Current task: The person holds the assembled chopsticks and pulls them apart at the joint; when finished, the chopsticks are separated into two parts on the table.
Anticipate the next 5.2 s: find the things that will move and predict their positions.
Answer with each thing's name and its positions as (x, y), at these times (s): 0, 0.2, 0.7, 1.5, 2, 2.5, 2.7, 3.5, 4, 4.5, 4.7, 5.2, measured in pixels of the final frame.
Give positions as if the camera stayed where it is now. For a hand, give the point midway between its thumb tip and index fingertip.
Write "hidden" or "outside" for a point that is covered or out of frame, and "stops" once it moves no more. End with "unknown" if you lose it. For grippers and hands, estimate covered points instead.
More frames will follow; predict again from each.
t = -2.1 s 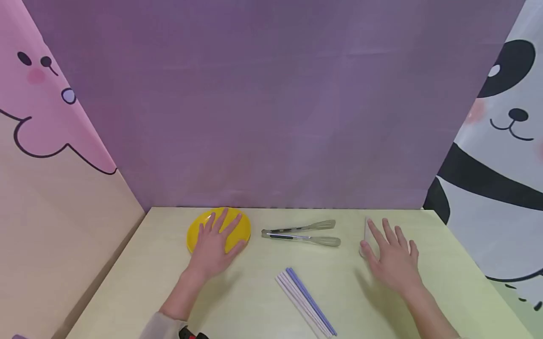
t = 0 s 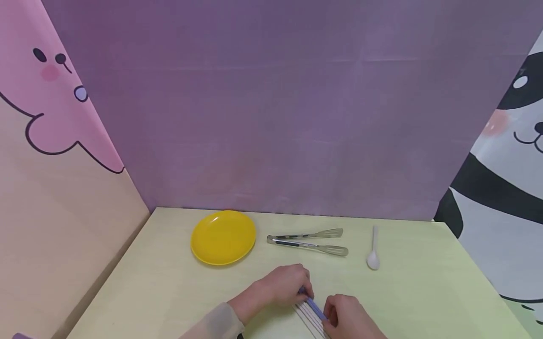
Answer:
blue chopstick handle half: (305, 297) (304, 295) (305, 276) (303, 255) (302, 254) (304, 256) (305, 254) (305, 253) (307, 257) (310, 257) (311, 256) (311, 264)
blue chopstick tip half: (322, 317) (322, 317) (332, 288) (329, 260) (327, 257) (329, 258) (329, 256) (327, 254) (328, 257) (331, 258) (332, 257) (332, 265)
left hand: (318, 294) (317, 294) (319, 274) (320, 255) (322, 253) (322, 256) (322, 256) (318, 254) (316, 258) (319, 258) (320, 258) (319, 265)
right hand: (333, 315) (332, 313) (341, 285) (332, 262) (334, 260) (334, 260) (334, 259) (337, 256) (336, 261) (341, 261) (342, 261) (343, 269)

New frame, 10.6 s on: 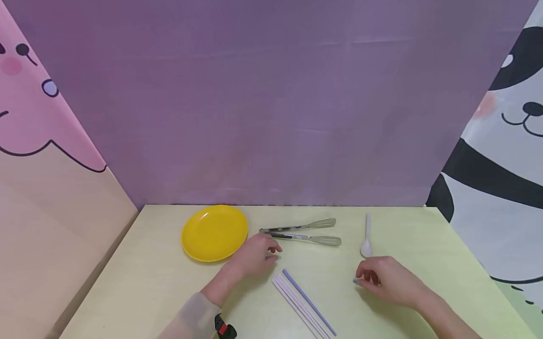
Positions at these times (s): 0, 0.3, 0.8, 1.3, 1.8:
blue chopstick handle half: (293, 282) (293, 282) (296, 285) (300, 285) (298, 270)
blue chopstick tip half: (318, 314) (318, 314) (319, 313) (322, 304) (327, 272)
left hand: (290, 252) (305, 266) (311, 286) (314, 285) (314, 269)
right hand: (364, 277) (349, 279) (325, 296) (329, 299) (335, 273)

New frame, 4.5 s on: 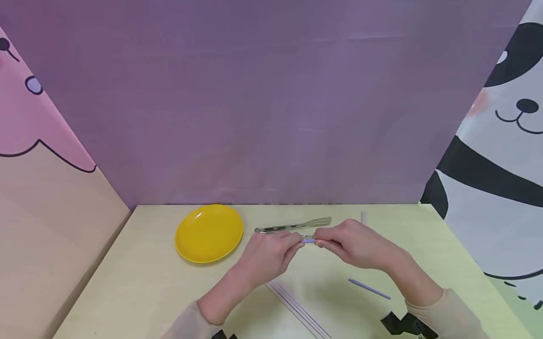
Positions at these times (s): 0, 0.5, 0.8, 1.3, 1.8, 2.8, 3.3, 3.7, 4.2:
blue chopstick handle half: (299, 241) (255, 218) (261, 225) (252, 237) (253, 248) (258, 259) (256, 259) (257, 258) (252, 259)
blue chopstick tip half: (321, 241) (375, 215) (371, 222) (382, 239) (385, 248) (365, 283) (362, 288) (364, 287) hidden
left hand: (309, 243) (259, 234) (261, 239) (259, 245) (265, 249) (268, 258) (269, 259) (270, 257) (280, 262)
right hand: (329, 244) (378, 220) (376, 229) (380, 242) (385, 248) (368, 280) (365, 285) (367, 284) (358, 283)

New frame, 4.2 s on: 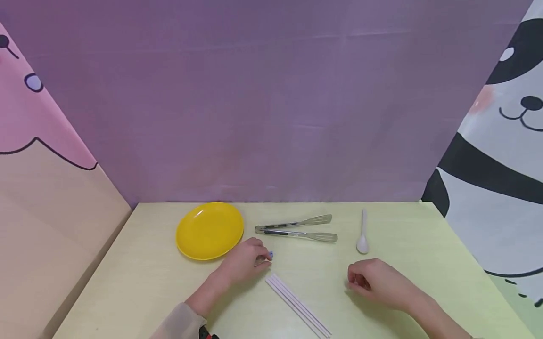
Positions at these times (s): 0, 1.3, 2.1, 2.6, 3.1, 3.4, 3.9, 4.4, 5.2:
pale pink chopstick handle half: (283, 285) (288, 293) (293, 270) (296, 255) (279, 246) (265, 240) (255, 247) (258, 255) (255, 261)
pale pink chopstick tip half: (312, 315) (313, 311) (318, 272) (319, 255) (355, 234) (351, 237) (363, 247) (365, 266) (361, 288)
left hand: (281, 260) (304, 289) (306, 267) (311, 251) unknown
right hand: (358, 281) (321, 301) (324, 271) (327, 257) (358, 241) (361, 243) (365, 248) (365, 263) (363, 281)

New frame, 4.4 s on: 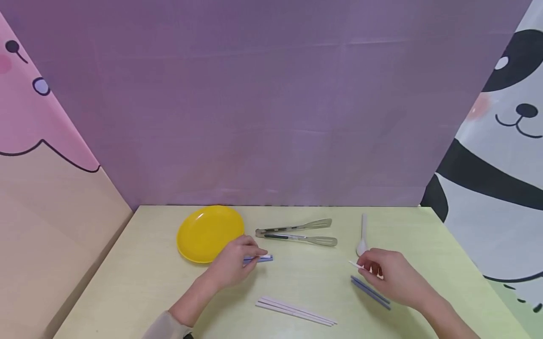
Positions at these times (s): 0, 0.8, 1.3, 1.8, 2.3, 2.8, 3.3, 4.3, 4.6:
pale pink chopstick tip half: (366, 269) (361, 292) (362, 290) hidden hidden hidden (371, 299) stops
pale pink chopstick: (298, 309) (298, 309) (298, 309) (298, 309) (298, 309) (298, 309) (299, 310) (300, 288) (300, 277)
left hand: (274, 252) (273, 260) (277, 258) (281, 257) (291, 280) (298, 296) (296, 300) (298, 278) (299, 268)
right hand: (365, 266) (364, 285) (365, 287) (358, 285) (341, 289) (327, 298) (321, 305) (323, 290) (323, 281)

